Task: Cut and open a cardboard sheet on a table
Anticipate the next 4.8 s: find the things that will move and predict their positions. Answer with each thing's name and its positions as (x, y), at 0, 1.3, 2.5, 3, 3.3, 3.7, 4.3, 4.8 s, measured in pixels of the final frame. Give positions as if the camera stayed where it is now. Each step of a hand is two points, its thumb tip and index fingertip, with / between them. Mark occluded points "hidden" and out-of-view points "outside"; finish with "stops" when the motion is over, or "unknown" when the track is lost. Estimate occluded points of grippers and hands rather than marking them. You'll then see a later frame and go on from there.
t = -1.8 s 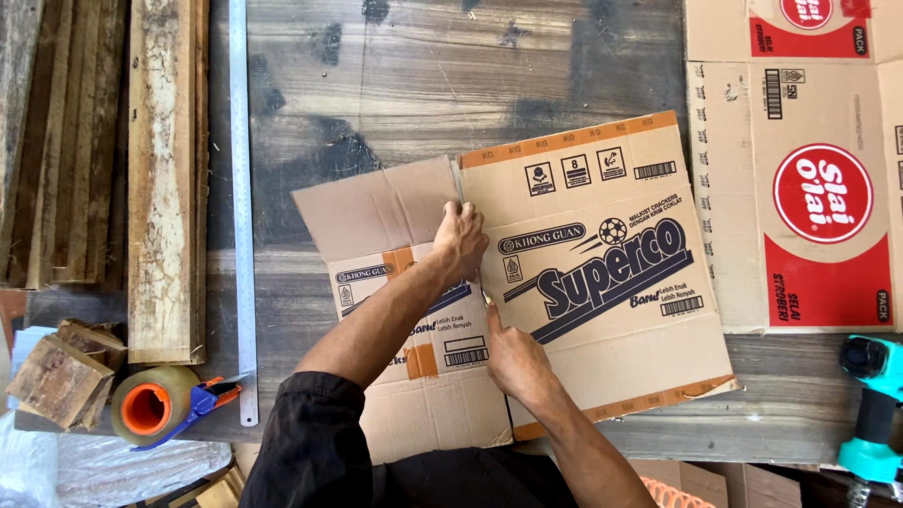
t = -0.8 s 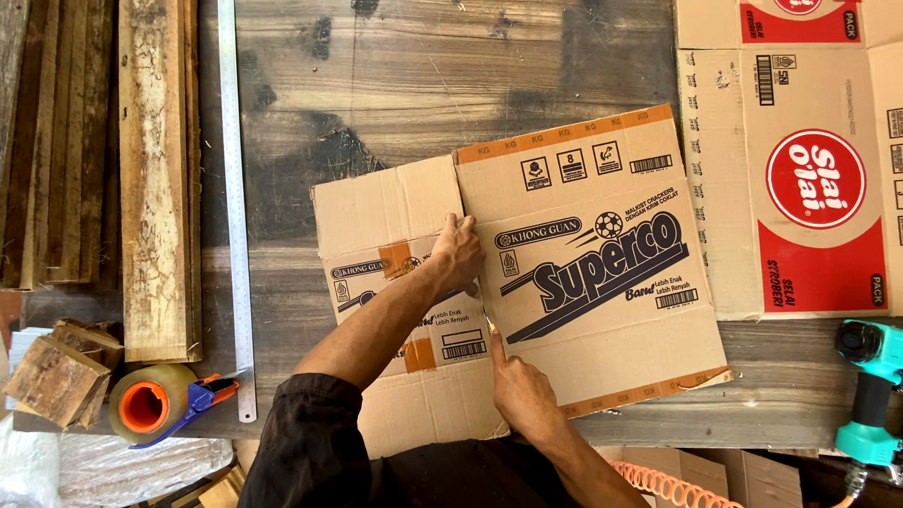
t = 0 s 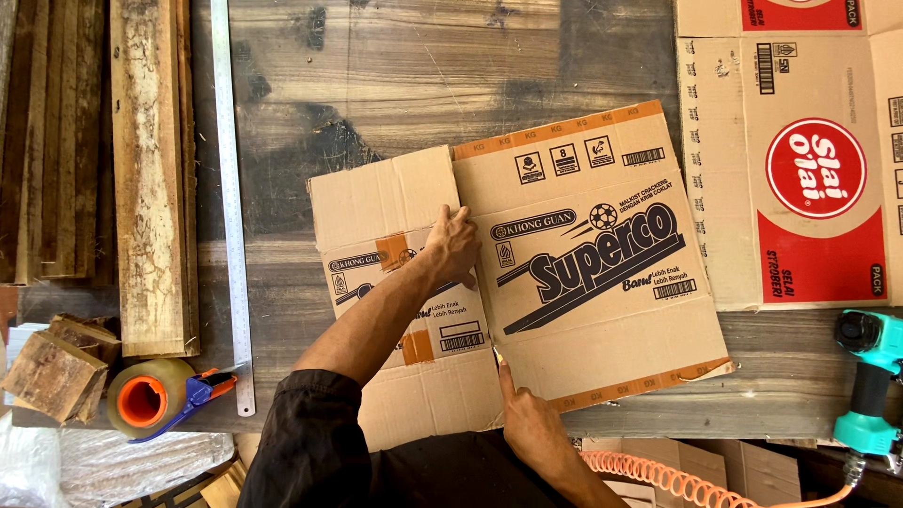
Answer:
Superco cardboard box: (516, 279) (490, 222) (451, 229) (443, 233) (490, 228) (526, 210) (518, 205) (509, 203)
yellow utility knife: (498, 358) (467, 295) (524, 319) (779, 286) (874, 321) (589, 271) (507, 301) (560, 303)
left hand: (476, 292)/(469, 249) (447, 248)/(443, 240) (266, 271)/(245, 207) (203, 257)/(200, 232) (226, 265)/(192, 239) (261, 276)/(259, 245) (201, 306)/(196, 284) (128, 324)/(131, 309)
right hand: (519, 411)/(505, 363) (479, 344)/(468, 304) (513, 338)/(537, 319) (689, 290)/(747, 291) (769, 288)/(802, 305) (579, 287)/(589, 285) (506, 318)/(516, 316) (532, 309)/(544, 315)

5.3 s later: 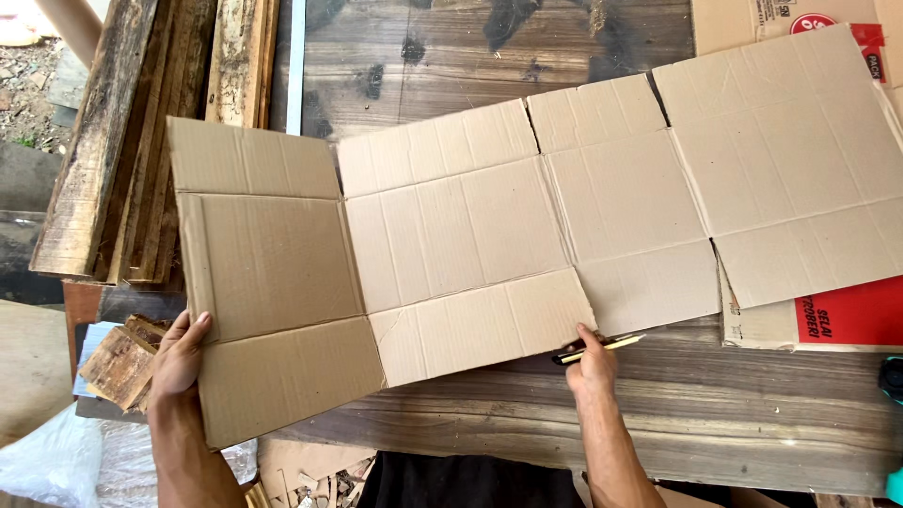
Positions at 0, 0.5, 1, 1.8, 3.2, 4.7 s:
Superco cardboard box: (543, 219) (586, 214) (601, 208) (596, 206) (607, 217) (619, 224)
yellow utility knife: (600, 347) (695, 359) (711, 335) (772, 327) (456, 322) (462, 330)
left hand: (207, 314)/(213, 306) (295, 307)/(295, 299) (309, 310)/(306, 314) (309, 315)/(287, 322) (415, 346)/(398, 333) (394, 296)/(380, 258)
right hand: (577, 326)/(587, 332) (640, 334)/(675, 356) (655, 310)/(682, 330) (719, 297)/(740, 305) (457, 337)/(468, 348) (461, 348)/(472, 353)

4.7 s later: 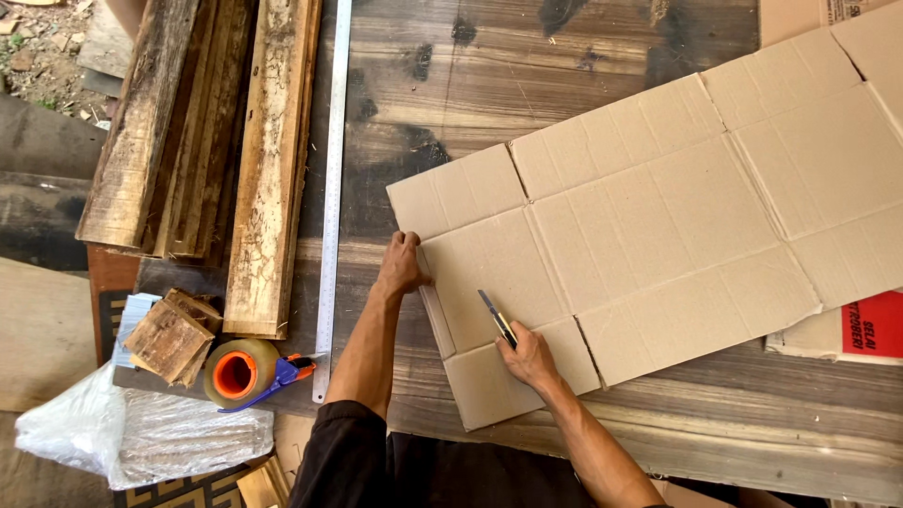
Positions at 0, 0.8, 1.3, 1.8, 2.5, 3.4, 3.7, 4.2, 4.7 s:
yellow utility knife: (501, 323) (492, 313) (493, 309) (496, 310) (493, 312) (501, 284) (528, 307) stops
torn cardboard strip: hidden hidden hidden hidden hidden hidden hidden (445, 280) (460, 292)
left hand: (432, 285)/(419, 246) (420, 273)/(420, 272) (422, 281)/(419, 274) (421, 276)/(418, 276) (422, 270)/(416, 271) (425, 274)/(423, 276) (440, 268)/(440, 267) stops
right hand: (499, 341)/(510, 346) (489, 330)/(497, 336) (490, 329)/(500, 336) (491, 328)/(500, 334) (487, 328)/(497, 336) (476, 302)/(482, 282) (446, 298)/(447, 260) (443, 285)/(444, 283) (460, 287)/(458, 296)

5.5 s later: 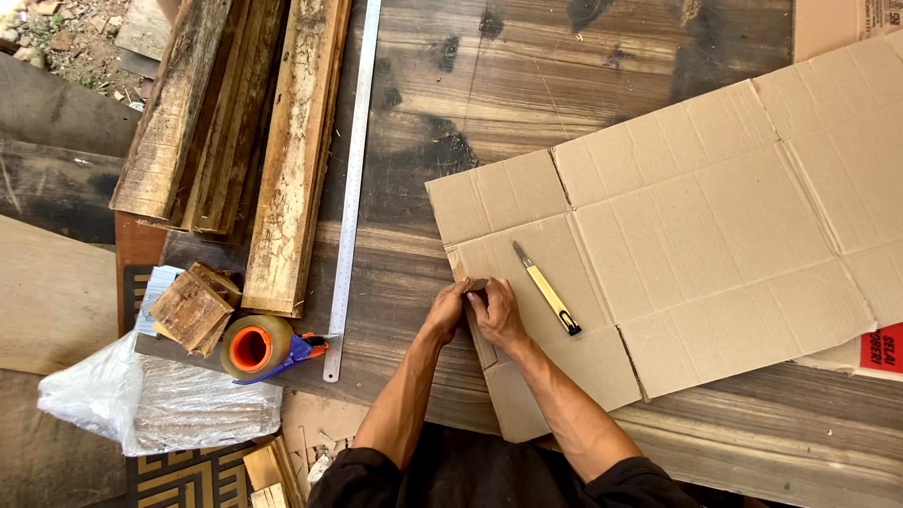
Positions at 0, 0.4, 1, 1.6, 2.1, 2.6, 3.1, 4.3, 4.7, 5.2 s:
Superco cardboard box: (691, 234) (691, 229) (691, 226) (698, 232) (699, 229) (710, 233) (717, 229) (694, 235) stops
torn cardboard strip: (477, 286) (476, 281) (500, 314) (460, 314) (484, 283) (477, 273) (476, 285) (481, 304) (490, 310) (487, 359)
left hand: (466, 277)/(474, 282) (467, 273)/(476, 286) (455, 267)/(464, 271) (462, 279)/(456, 293) (458, 278)/(475, 280) (458, 282)/(472, 287) (458, 280)/(471, 286) (458, 283)/(467, 293) (457, 288)/(461, 300) (475, 307)/(465, 306)
right hand: (466, 293)/(476, 293) (477, 278)/(480, 295) (479, 321)/(494, 307) (467, 318)/(458, 296) (474, 296)/(485, 293) (469, 279)/(482, 277) (469, 292)/(477, 274) (473, 304)/(477, 309) (480, 315)/(486, 324) (476, 349)/(481, 355)

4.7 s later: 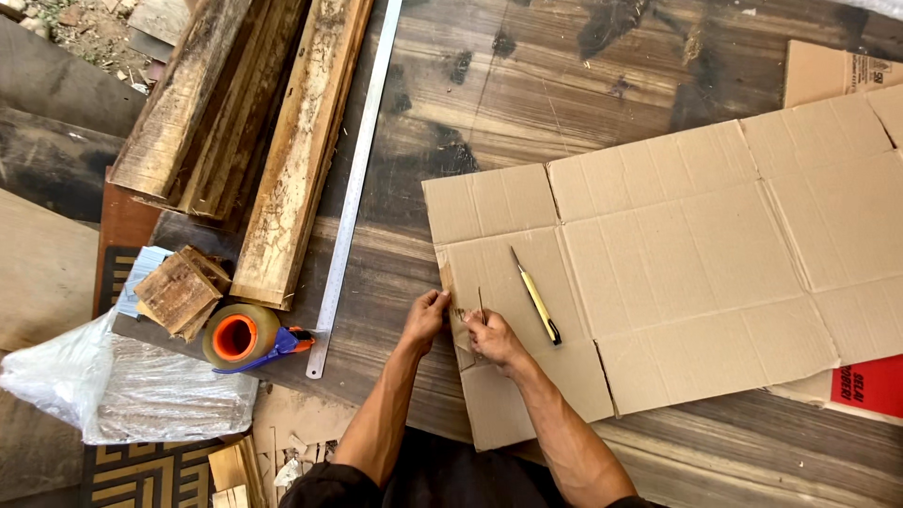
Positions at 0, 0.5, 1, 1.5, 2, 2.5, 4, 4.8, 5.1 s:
torn cardboard strip: (476, 313) (468, 363) (398, 436) hidden hidden hidden hidden hidden hidden
left hand: (445, 291)/(448, 304) (461, 311)/(451, 309) (453, 306)/(452, 312) (453, 298)/(452, 309) (457, 296)/(454, 309) (455, 299)/(453, 310) (453, 287)/(455, 298) (452, 274)/(456, 284) (457, 266)/(461, 277)
right hand: (465, 318)/(471, 328) (458, 351)/(463, 358) (406, 437)/(405, 425) (453, 328)/(468, 307) (461, 310)/(465, 308) (467, 310)/(471, 311) (464, 303)/(467, 305) (474, 297)/(470, 303) (485, 288)/(479, 296)

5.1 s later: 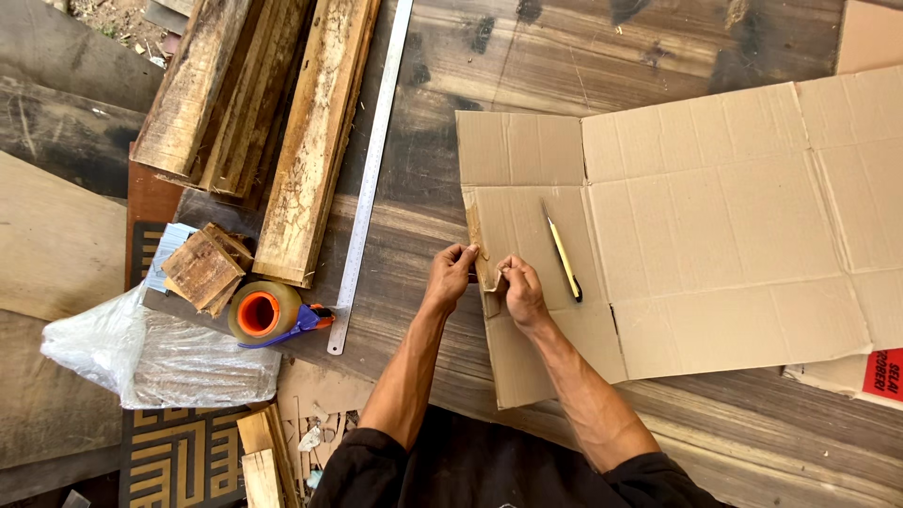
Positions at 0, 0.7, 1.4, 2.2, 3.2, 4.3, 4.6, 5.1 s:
yellow utility knife: (563, 253) (563, 253) (588, 250) (530, 309) (521, 312) (526, 301) (527, 304) (538, 298)
torn cardboard strip: (494, 289) (468, 341) (392, 385) stops
left hand: (476, 246)/(480, 258) (477, 255)/(469, 250) (479, 299)/(459, 274) (472, 304)/(471, 297) (479, 307)/(473, 295) (479, 298)/(470, 302) (480, 296)/(472, 303) (465, 294)/(475, 306)
right hand: (505, 269)/(498, 277) (471, 317)/(471, 322) (589, 272)/(599, 263) (542, 315)/(545, 315) (533, 312)/(529, 299) (532, 299)/(525, 285) (532, 300)/(527, 285) (526, 305)/(535, 285)

